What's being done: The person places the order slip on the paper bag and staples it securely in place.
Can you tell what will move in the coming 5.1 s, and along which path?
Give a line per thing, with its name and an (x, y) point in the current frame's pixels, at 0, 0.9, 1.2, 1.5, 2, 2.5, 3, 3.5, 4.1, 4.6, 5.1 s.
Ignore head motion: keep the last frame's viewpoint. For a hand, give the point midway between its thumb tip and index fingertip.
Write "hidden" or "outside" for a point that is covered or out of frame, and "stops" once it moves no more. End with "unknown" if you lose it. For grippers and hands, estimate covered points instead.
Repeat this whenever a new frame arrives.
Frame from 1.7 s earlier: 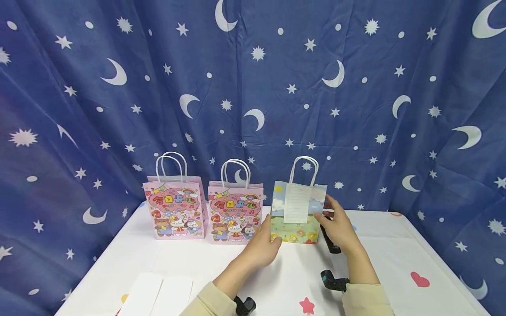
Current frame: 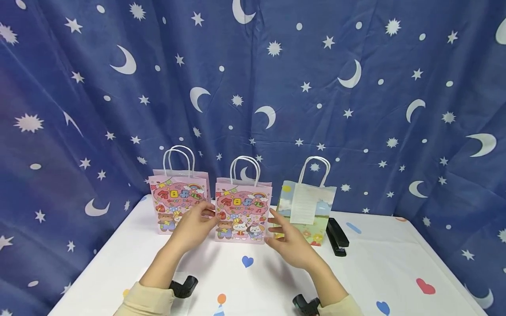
pink cartoon paper bag: (242, 212) (254, 231) (262, 239) (262, 242) (262, 242) (263, 245) (264, 243) (265, 245) (267, 248) stops
left hand: (216, 212) (226, 228) (234, 236) (236, 233) (241, 223) (244, 226) (241, 227) (235, 226) (198, 271) (183, 289) (185, 281)
right hand: (266, 222) (282, 226) (288, 219) (289, 224) (281, 223) stops

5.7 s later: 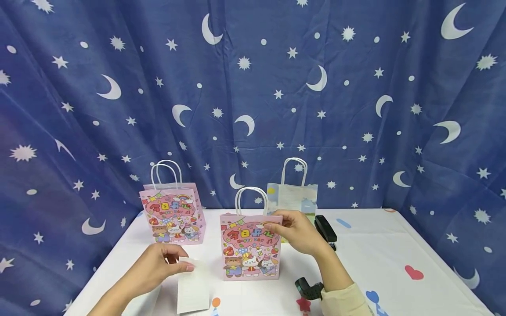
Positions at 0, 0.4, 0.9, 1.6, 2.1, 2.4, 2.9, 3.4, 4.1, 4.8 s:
white order slip: (194, 286) (204, 263) (220, 248) (240, 243) (246, 239) (244, 236) stops
left hand: (191, 265) (198, 250) (215, 236) (238, 222) (244, 224) (243, 222) stops
right hand: (264, 226) (264, 226) (264, 227) (264, 228) (262, 228) (262, 225) (265, 223) (294, 205) (324, 215) (322, 226)

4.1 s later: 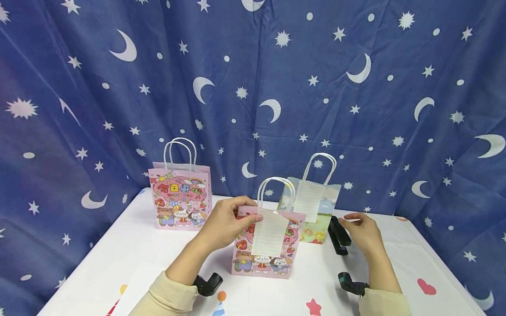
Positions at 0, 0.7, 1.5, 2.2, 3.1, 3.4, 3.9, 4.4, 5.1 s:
black stapler: (339, 235) (337, 236) (348, 213) (371, 184) (315, 211) (304, 211) (301, 204) (293, 208) (285, 210)
right hand: (341, 218) (337, 229) (352, 208) (365, 185) (305, 211) (291, 213) (301, 202) (294, 204) (279, 217)

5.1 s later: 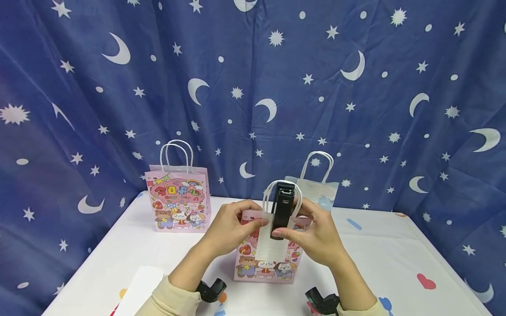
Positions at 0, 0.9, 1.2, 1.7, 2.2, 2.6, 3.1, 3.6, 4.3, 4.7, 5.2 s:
left hand: (265, 221) (274, 227) (274, 226) (274, 225) (276, 225) (276, 222) (275, 221) (276, 222) (275, 222) (273, 225) (266, 219)

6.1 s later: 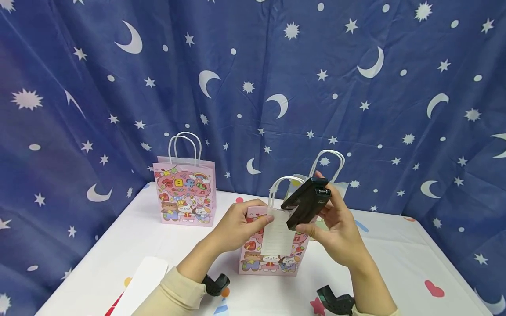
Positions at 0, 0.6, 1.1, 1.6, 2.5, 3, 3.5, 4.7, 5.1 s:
black stapler: (307, 203) (327, 202) (351, 185) (377, 194) (360, 240) stops
right hand: (305, 203) (320, 205) (346, 189) (378, 187) (362, 234) (363, 226) (354, 192) (282, 224) (281, 223)

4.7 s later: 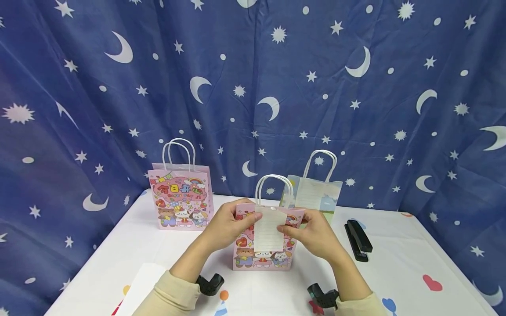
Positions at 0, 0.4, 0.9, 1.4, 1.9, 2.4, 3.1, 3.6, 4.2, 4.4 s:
pink cartoon paper bag: (267, 238) (266, 237) (266, 236) (266, 236) (261, 230) (248, 213) (249, 207) stops
white order slip: (270, 230) (268, 234) (267, 245) (266, 250) (259, 242) (248, 224) (248, 218) stops
left hand: (259, 216) (259, 219) (252, 225) (245, 232) (240, 226) (227, 207) (229, 199) (228, 201) (226, 202) (223, 204)
right hand: (277, 225) (276, 224) (276, 232) (277, 238) (271, 232) (262, 214) (265, 206) stops

